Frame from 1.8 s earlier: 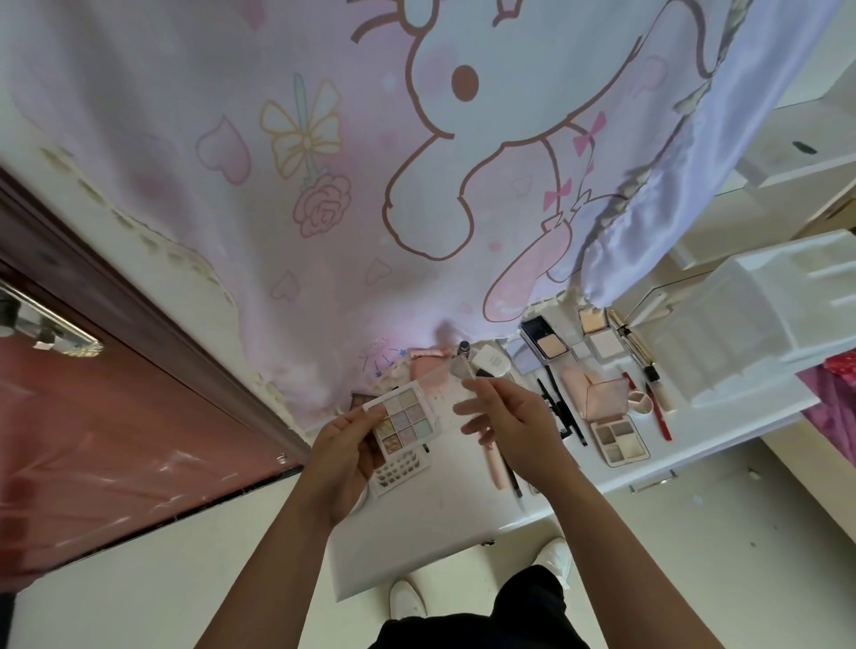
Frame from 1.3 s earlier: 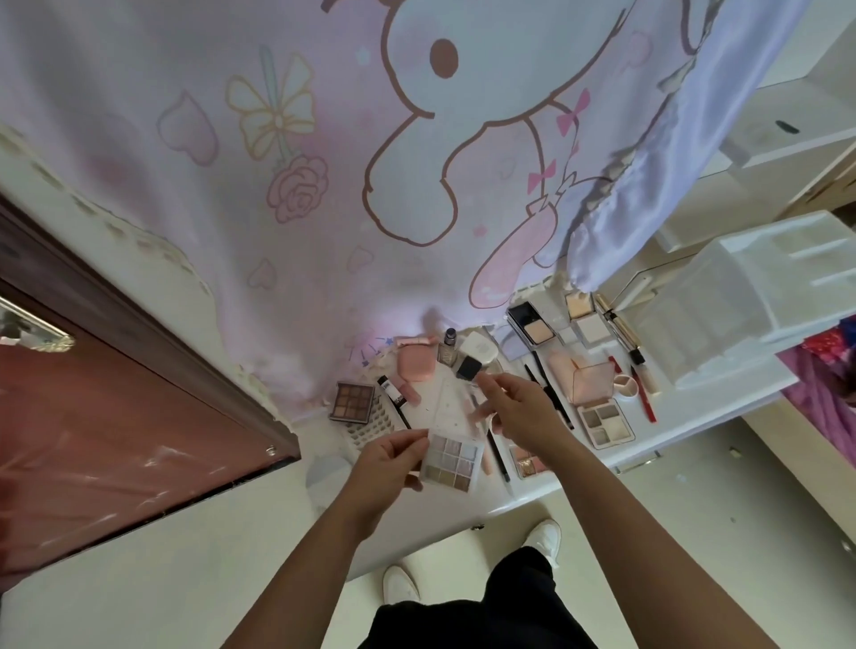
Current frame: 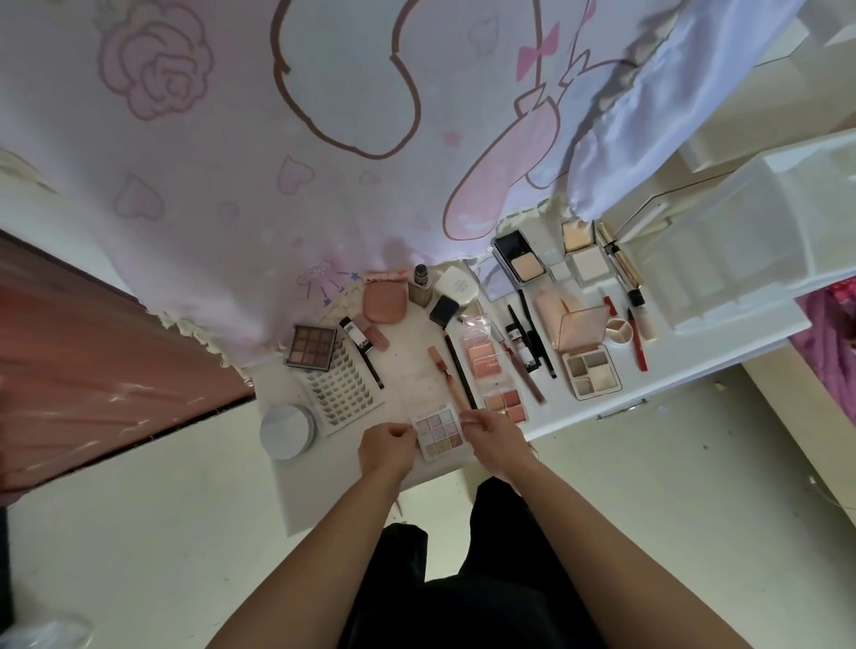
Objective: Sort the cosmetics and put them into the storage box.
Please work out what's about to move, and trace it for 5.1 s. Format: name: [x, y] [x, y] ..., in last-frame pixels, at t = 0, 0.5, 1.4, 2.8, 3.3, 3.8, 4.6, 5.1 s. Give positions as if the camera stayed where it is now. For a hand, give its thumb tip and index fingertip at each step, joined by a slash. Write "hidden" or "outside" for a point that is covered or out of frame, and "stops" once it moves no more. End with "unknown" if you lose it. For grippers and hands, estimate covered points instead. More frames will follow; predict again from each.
round loose powder jar: [290, 432] [292, 428] [266, 418] [273, 415] [268, 410] [261, 413] [262, 415] [252, 412]
round silver jar lid: [285, 431] [295, 426] [279, 423] [304, 401] [299, 396] [292, 398] [299, 401] [304, 394]
left hand: [411, 429]/[417, 429] [321, 438]/[292, 402] [261, 411]/[286, 402] [266, 362]/[335, 362] [264, 356]/[340, 358] [250, 355]/[328, 356] [255, 359]/[326, 360] [229, 358]/[301, 363]
right hand: [472, 427]/[460, 414] [398, 404]/[396, 390] [361, 383]/[349, 375] [282, 446]/[310, 346] [273, 433]/[307, 342] [280, 442]/[291, 341] [295, 459]/[273, 344] [301, 442]/[290, 340]

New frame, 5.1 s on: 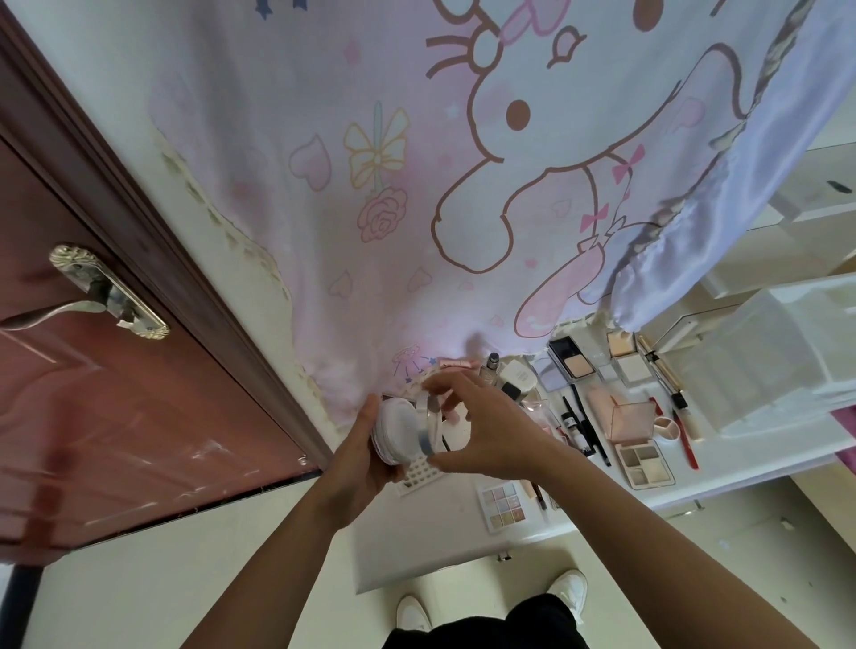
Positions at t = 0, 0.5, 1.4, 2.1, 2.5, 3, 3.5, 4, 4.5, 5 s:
round loose powder jar: [396, 431] [360, 442] [378, 500] [385, 492] [385, 496] [382, 521] [386, 519] [386, 517] [419, 515] [417, 520]
round silver jar lid: [429, 424] [458, 436] [430, 501] hidden hidden [432, 505] stops
left hand: [377, 394]/[421, 406] [345, 424]/[387, 426] [356, 495]/[373, 491] [370, 483]/[385, 479] [368, 488]/[385, 484] [368, 517]/[377, 519] [362, 494]/[372, 503] [390, 547]/[378, 489] [423, 540]/[414, 486] [421, 544]/[412, 492]
right hand: [426, 459]/[423, 384] [450, 472]/[463, 408] [421, 511]/[428, 476] [400, 493]/[403, 493] [398, 497]/[397, 493] [431, 544]/[447, 485] [431, 532]/[448, 486] [445, 533]/[449, 484] [468, 528]/[451, 500] [473, 538]/[450, 504]

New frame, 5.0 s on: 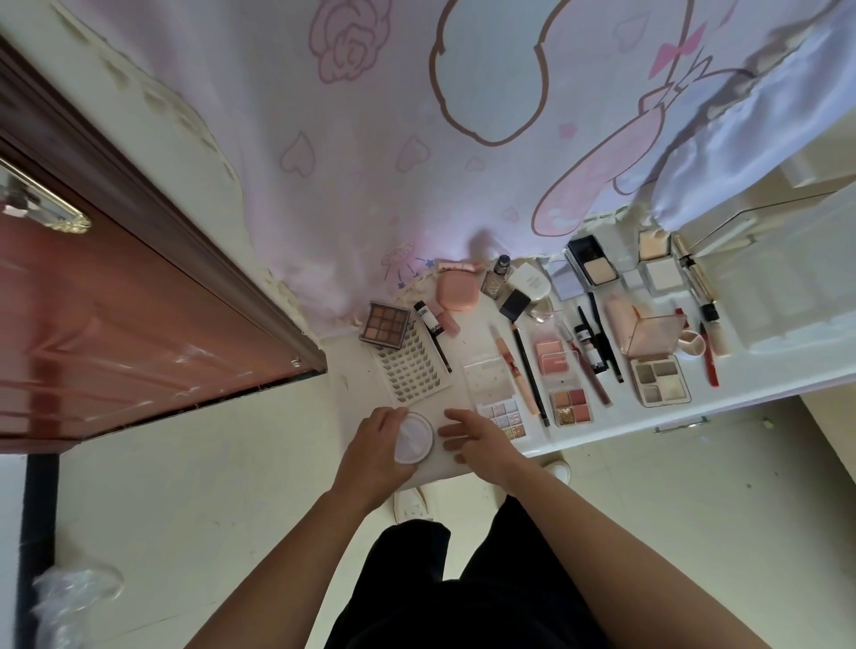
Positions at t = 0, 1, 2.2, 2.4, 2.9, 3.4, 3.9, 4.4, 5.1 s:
brown nine-pan eyeshadow palette: [385, 325] [387, 315] [401, 307] [404, 322] [398, 335] [349, 369] [349, 386] [355, 382] [357, 381]
left hand: [415, 461]/[405, 409] [403, 334]/[370, 319] [391, 321]/[377, 276] [390, 333]/[383, 286] [376, 328]/[386, 301] [328, 373]/[329, 360] [335, 393]/[333, 386] [335, 385]/[336, 384] [336, 383]/[336, 379]
right hand: [469, 454]/[446, 419] [458, 364]/[456, 380] [431, 339]/[421, 298] [444, 304]/[433, 303] [474, 265]/[454, 269] [446, 355]/[447, 351] [408, 388]/[444, 369] [423, 381]/[450, 367] [450, 365]/[446, 373]

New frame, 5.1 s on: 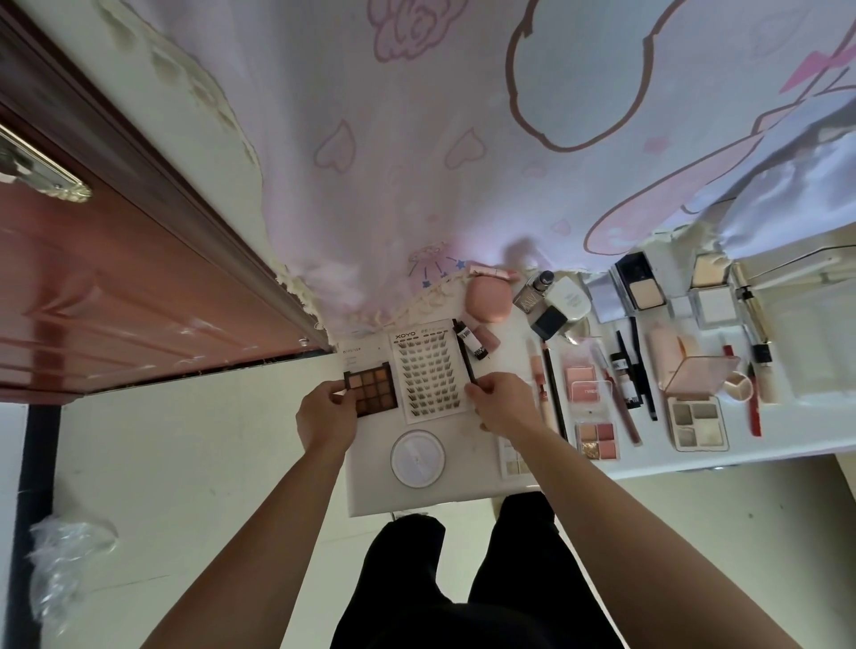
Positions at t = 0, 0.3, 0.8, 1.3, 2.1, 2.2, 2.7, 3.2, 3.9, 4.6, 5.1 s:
black eyeliner pen: [467, 361] [476, 349] [477, 356] [473, 346] [488, 358] [493, 364] [496, 368] [524, 380] [526, 389] [615, 339] [612, 340]
black eyeliner cap: [459, 340] [464, 322] [463, 333] [440, 334] [461, 352] [467, 357] [492, 366] [455, 332] [482, 358] [522, 355] [526, 361]
left hand: [348, 388]/[347, 383] [351, 389]/[345, 369] [365, 388]/[348, 376] [420, 314]/[441, 311] [454, 331]/[452, 339] [460, 332]/[459, 342] [489, 336]/[485, 347] [440, 303]/[442, 315] [472, 328]/[475, 338] [493, 355]/[500, 345] [496, 363]/[500, 349]
right hand: [472, 383]/[467, 391] [494, 379]/[487, 379] [499, 393]/[491, 391] [529, 375]/[503, 400] [514, 392]/[514, 403] [500, 416]/[518, 409] [534, 390]/[513, 442] [566, 413]/[536, 436] [553, 421]/[528, 428] [646, 361]/[612, 352] [642, 368]/[609, 356]

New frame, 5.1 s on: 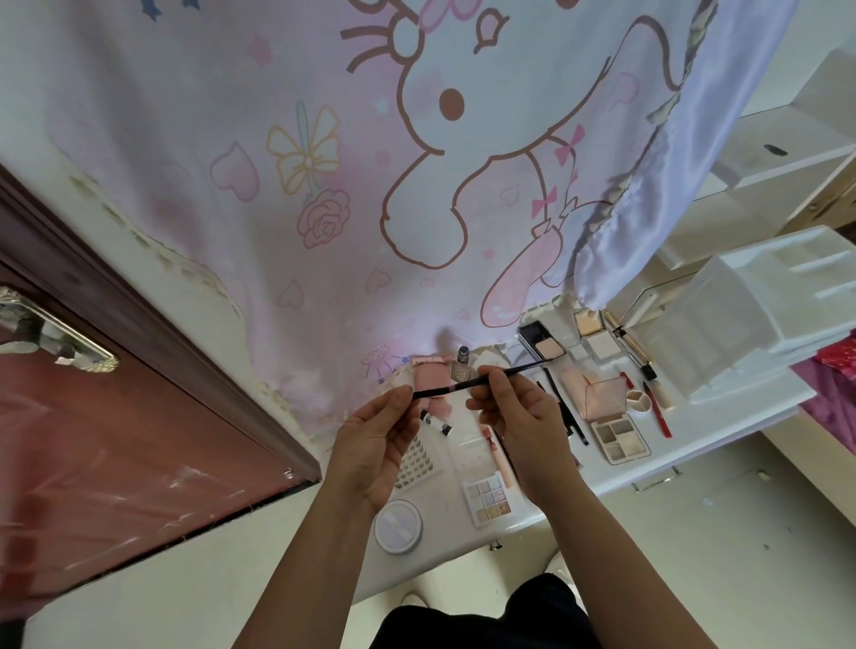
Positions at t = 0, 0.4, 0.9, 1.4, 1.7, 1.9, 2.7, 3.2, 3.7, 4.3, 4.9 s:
black eyeliner pen: [499, 375] [513, 378] [524, 377] [559, 397] [601, 375] [656, 366] [710, 400] [697, 399] [576, 441] [472, 480] [472, 476]
black eyeliner cap: [429, 392] [439, 383] [454, 406] [491, 403] [536, 388] [582, 377] [631, 388] [621, 387] [491, 454] [443, 486] [453, 486]
left hand: [408, 396]/[414, 391] [424, 402]/[425, 397] [434, 411]/[434, 404] [471, 411]/[470, 399] [513, 399]/[511, 389] [562, 391]/[553, 382] [618, 401]/[618, 389] [615, 407]/[611, 405] [503, 476]/[495, 466] [446, 488]/[448, 492] [456, 487]/[459, 499]
right hand: [493, 376]/[474, 374] [501, 375]/[485, 373] [514, 377]/[496, 391] [554, 388]/[535, 396] [594, 368]/[574, 377] [643, 356]/[620, 368] [711, 403]/[675, 386] [701, 402]/[666, 381] [578, 450]/[567, 449] [475, 492]/[468, 495] [475, 481]/[479, 480]

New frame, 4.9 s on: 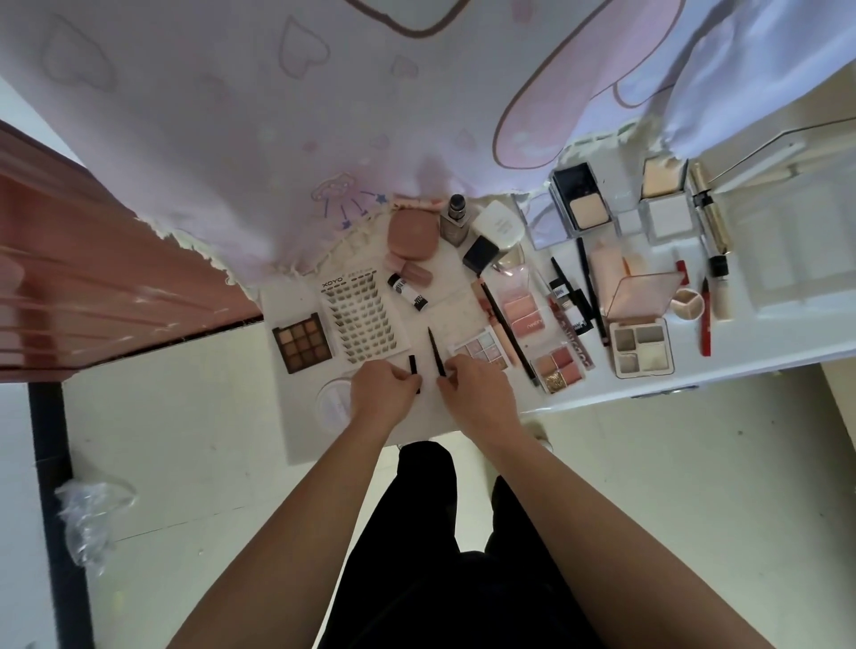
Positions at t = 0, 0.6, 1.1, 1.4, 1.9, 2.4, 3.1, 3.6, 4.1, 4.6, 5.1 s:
clear false eyelash case: [360, 314] [354, 313] [348, 307] [341, 285] [336, 333] [324, 321] [357, 287] [362, 275] [346, 296] [434, 242] [448, 232]
left hand: [419, 376]/[419, 388] [306, 372]/[304, 345] [297, 375]/[301, 343] [235, 267]/[290, 277] [199, 273]/[330, 236] [265, 251]/[312, 243] [311, 266]/[331, 268] [339, 343]/[316, 211] [327, 309]/[339, 208] [232, 243]/[334, 220] [197, 242]/[299, 239]
right hand: [443, 373]/[449, 369] [357, 345]/[396, 318] [347, 317]/[377, 334] [381, 267]/[383, 323] [406, 302]/[410, 358] [388, 420]/[376, 334] [441, 312]/[413, 325] [454, 302]/[423, 281] [405, 396]/[396, 270] [547, 249]/[469, 283] [551, 251]/[492, 257]

